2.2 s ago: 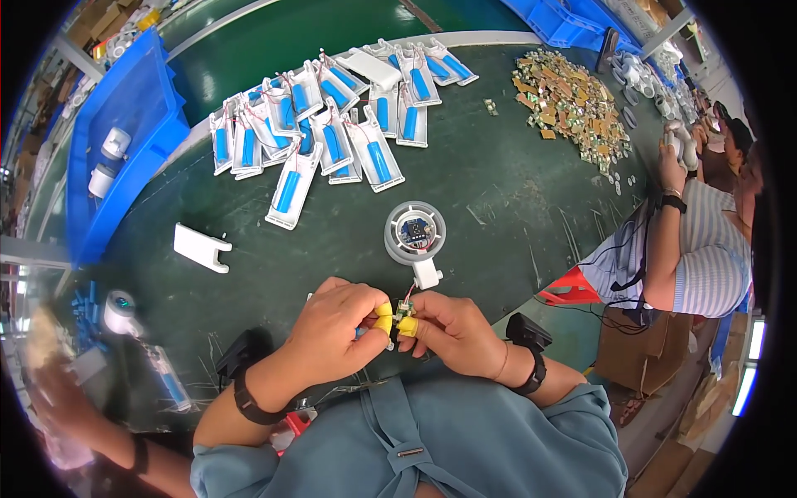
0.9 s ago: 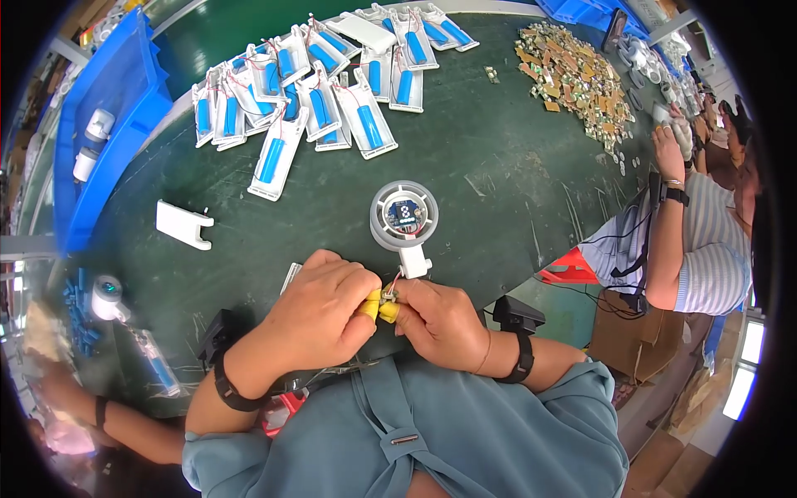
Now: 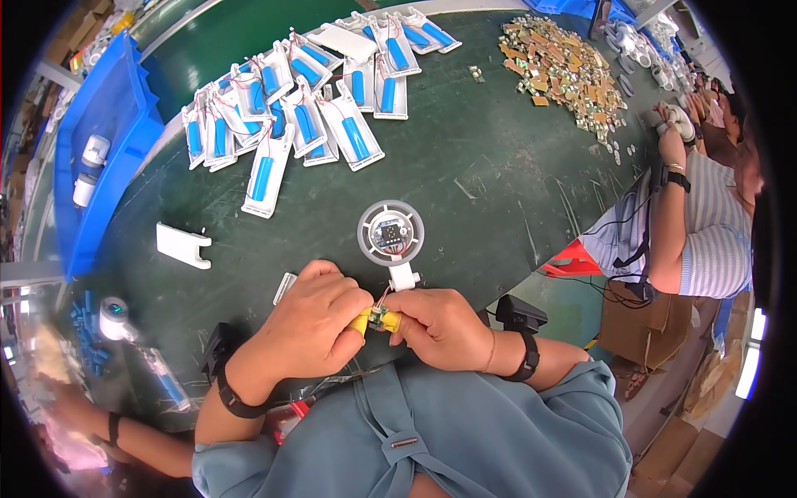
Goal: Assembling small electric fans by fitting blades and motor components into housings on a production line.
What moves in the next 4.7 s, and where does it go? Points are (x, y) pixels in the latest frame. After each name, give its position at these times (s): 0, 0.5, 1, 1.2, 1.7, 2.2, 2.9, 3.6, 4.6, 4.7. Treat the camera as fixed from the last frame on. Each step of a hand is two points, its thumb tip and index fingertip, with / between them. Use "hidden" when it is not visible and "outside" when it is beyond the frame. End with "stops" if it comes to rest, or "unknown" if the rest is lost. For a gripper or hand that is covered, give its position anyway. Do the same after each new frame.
white fan head with wired circuit board: (391, 234) (391, 233) (391, 234) (390, 235) (390, 244) (350, 285) hidden hidden (98, 320) (98, 320)
white handle shell with blue battery: (296, 296) (295, 296) (296, 296) (295, 296) (309, 316) hidden hidden hidden (121, 368) (121, 368)
white handle shell with blue battery: (182, 245) (182, 245) (182, 245) (182, 245) (182, 245) (182, 245) hidden hidden (255, 230) (255, 232)
left hand: (353, 327)/(363, 310) (349, 326)/(364, 311) (355, 325)/(366, 308) (357, 328)/(365, 309) (317, 323)/(324, 303) (349, 314)/(332, 240) (369, 319)/(362, 268) (159, 302)/(119, 288) (253, 268)/(241, 224) (246, 271)/(232, 228)
right hand: (402, 319)/(380, 308) (404, 321)/(379, 307) (404, 321)/(379, 307) (402, 322)/(380, 308) (400, 325)/(385, 318) (380, 328)/(374, 319) (365, 312)/(360, 313) (351, 299)/(342, 304) (383, 313)/(373, 307) (388, 322)/(377, 315)

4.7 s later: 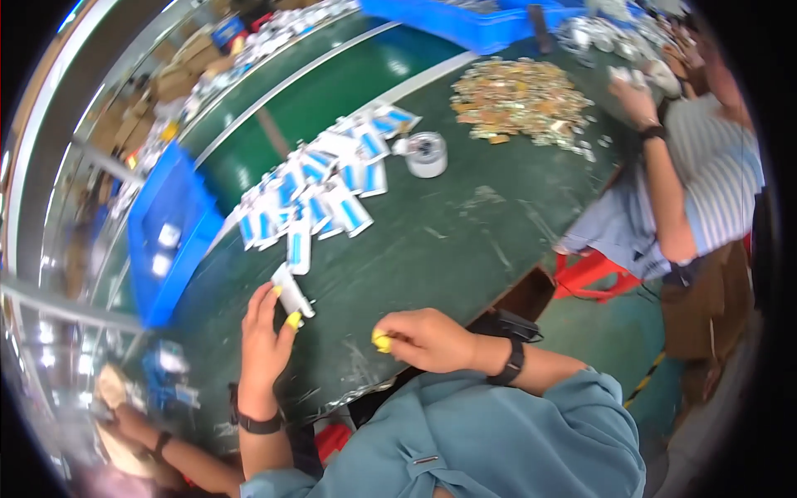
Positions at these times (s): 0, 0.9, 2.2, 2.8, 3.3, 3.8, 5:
white fan head with wired circuit board: (425, 154) (425, 154) (434, 168) (413, 212) (428, 210) (422, 221) (386, 272)
white handle shell with blue battery: (291, 293) (284, 340) (340, 347) (339, 352) (333, 351) (331, 353) (343, 356)
left hand: (288, 322)/(275, 291) (250, 350)/(247, 327) (345, 344)/(350, 332) (335, 346)/(343, 336) (336, 348)/(338, 329) (332, 346)/(336, 336) (347, 350)/(347, 337)
right hand: (389, 347)/(380, 343) (403, 354)/(388, 343) (404, 144)/(413, 125) (445, 244)/(408, 231) (445, 281)/(434, 261) (437, 280)/(431, 284) (373, 342)/(366, 342)

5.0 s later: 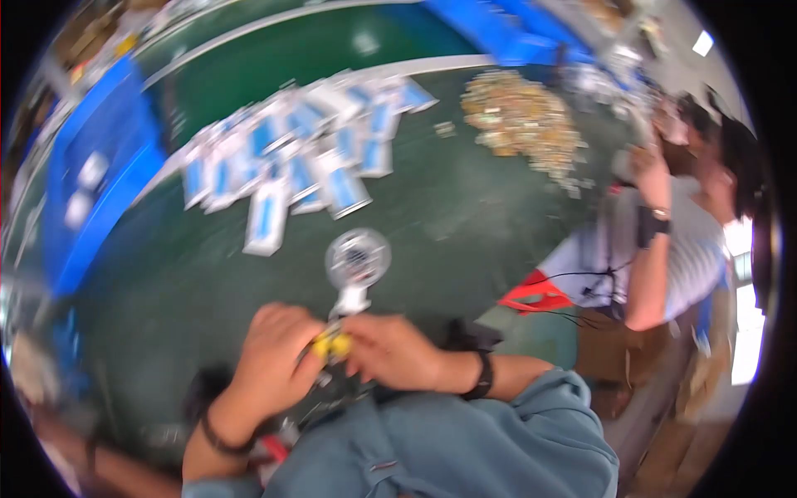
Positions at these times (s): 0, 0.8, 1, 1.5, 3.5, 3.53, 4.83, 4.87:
white fan head with wired circuit board: (357, 260) (333, 277) (331, 278) (330, 275) (349, 261) (349, 261) (344, 270) (344, 270)
white handle shell with blue battery: (305, 357) hidden hidden hidden (255, 332) (255, 333) stops
right hand: (344, 343)/(333, 342) (328, 361)/(333, 354) (327, 362)/(332, 356) (326, 361)/(329, 349) (345, 346)/(339, 343) (345, 346)/(339, 343) (337, 354)/(332, 361) (337, 354)/(332, 361)

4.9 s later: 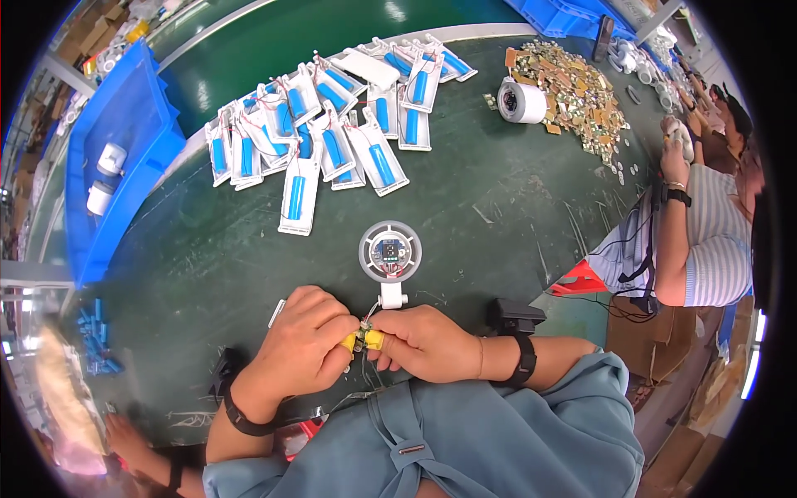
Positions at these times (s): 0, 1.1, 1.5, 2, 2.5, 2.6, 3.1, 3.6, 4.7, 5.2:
white fan head with wired circuit board: (390, 253) (430, 287) (422, 295) (228, 326) (113, 333) stops
white fan head with wired circuit board: (521, 102) (521, 102) (521, 102) (521, 102) (521, 102) (521, 105) (500, 105) (426, 257) (408, 256) (398, 268)
white handle shell with blue battery: (293, 322) (301, 321) (288, 328) (185, 367) (123, 387) stops
white handle shell with blue battery: hidden (196, 261) (196, 261) (196, 261) (237, 278) (267, 290) (258, 295) (282, 293) (300, 321) (287, 326)
left hand: (344, 343)/(353, 329) (354, 346)/(364, 333) (335, 358)/(343, 344) (152, 333)/(135, 300) (233, 282)/(234, 268) (263, 298)/(265, 283) (279, 302)/(279, 284) (317, 323)/(323, 310) (347, 337)/(350, 320) (348, 347)/(350, 330)
right hand: (377, 340)/(371, 346) (438, 322)/(439, 267) (438, 337)/(448, 278) (440, 325)/(434, 283) (526, 103)/(532, 80) (525, 64)/(532, 59) (510, 125)/(502, 116) (416, 320)/(403, 320) (384, 330)/(368, 321) (383, 336)/(371, 325)

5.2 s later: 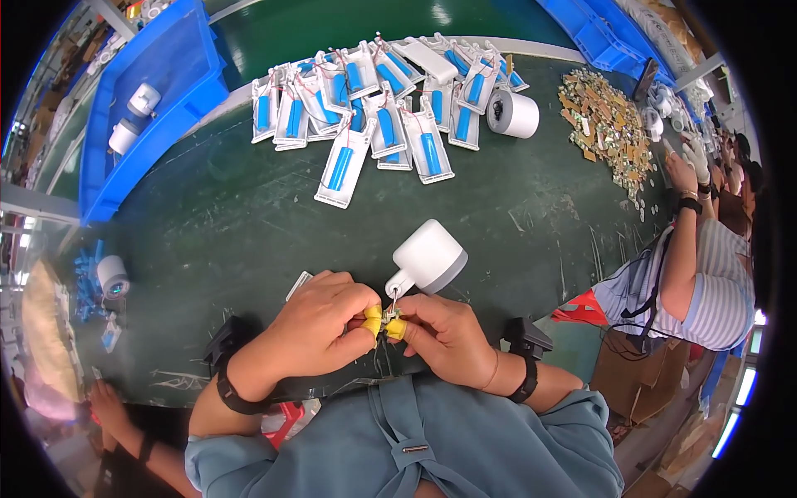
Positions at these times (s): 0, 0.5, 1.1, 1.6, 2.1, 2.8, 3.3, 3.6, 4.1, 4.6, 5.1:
white fan head with wired circuit board: (430, 258) (432, 254) (426, 255) (417, 261) (392, 258) (236, 285) (138, 301) stops
white fan head with wired circuit board: (512, 115) (512, 115) (512, 115) (512, 115) (512, 115) (496, 110) (503, 150) (472, 194) (467, 214) (437, 249) (439, 248)
white handle shell with blue battery: (311, 296) (314, 299) (314, 284) (313, 283) (311, 285) (116, 314) (106, 307) stops
white handle shell with blue battery: hidden hidden (284, 210) (284, 210) (284, 210) (284, 210) (288, 213) (288, 232) (306, 285) (363, 308) (359, 313)
left hand: (363, 330)/(370, 313) (370, 328)/(377, 315) (359, 326)/(372, 311) (352, 334)/(371, 320) (337, 329)/(349, 314) (155, 317)/(148, 288) (285, 239)/(290, 200) (293, 228)/(301, 206) (312, 278)/(316, 265) (380, 338)/(389, 339) (385, 339)/(396, 325)
right hand: (400, 324)/(390, 312) (405, 322)/(395, 313) (400, 330)/(389, 316) (398, 334)/(381, 321) (388, 338)/(377, 328) (517, 88)/(524, 86) (511, 124)/(506, 106) (492, 267)/(477, 243) (468, 292)/(455, 265) (414, 337)/(402, 335) (420, 341)/(410, 326)

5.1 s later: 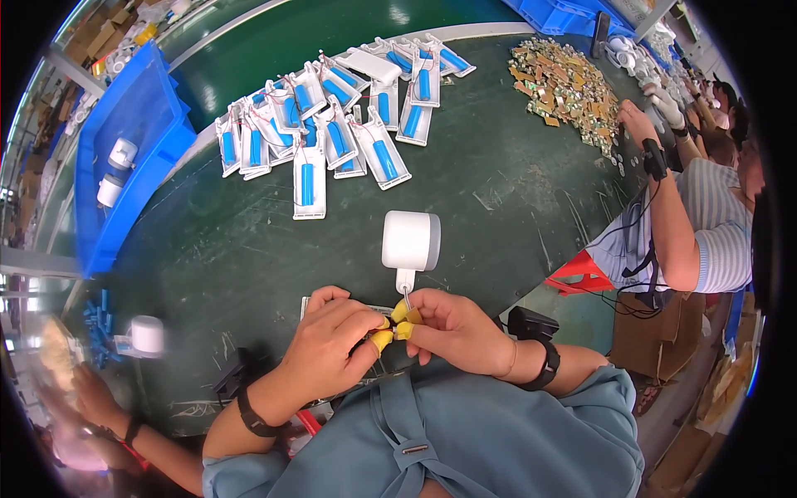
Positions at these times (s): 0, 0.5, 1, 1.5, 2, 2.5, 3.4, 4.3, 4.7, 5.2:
white handle shell with blue battery: (342, 316) (341, 319) (339, 314) (343, 327) (348, 320) (343, 332) (347, 333) (338, 329) stops
left hand: (373, 338)/(380, 323) (370, 336)/(376, 323) (368, 329)/(371, 316) (364, 330)/(368, 318) (370, 333)/(374, 322) (362, 334)/(365, 316) (364, 336)/(368, 320) stops
right hand: (407, 335)/(396, 321) (458, 307)/(457, 291) (407, 323)/(407, 340) (400, 326)/(396, 333) (401, 325)/(389, 333) (406, 331)/(392, 322) (403, 330)/(391, 335) (404, 334)/(390, 330) stops

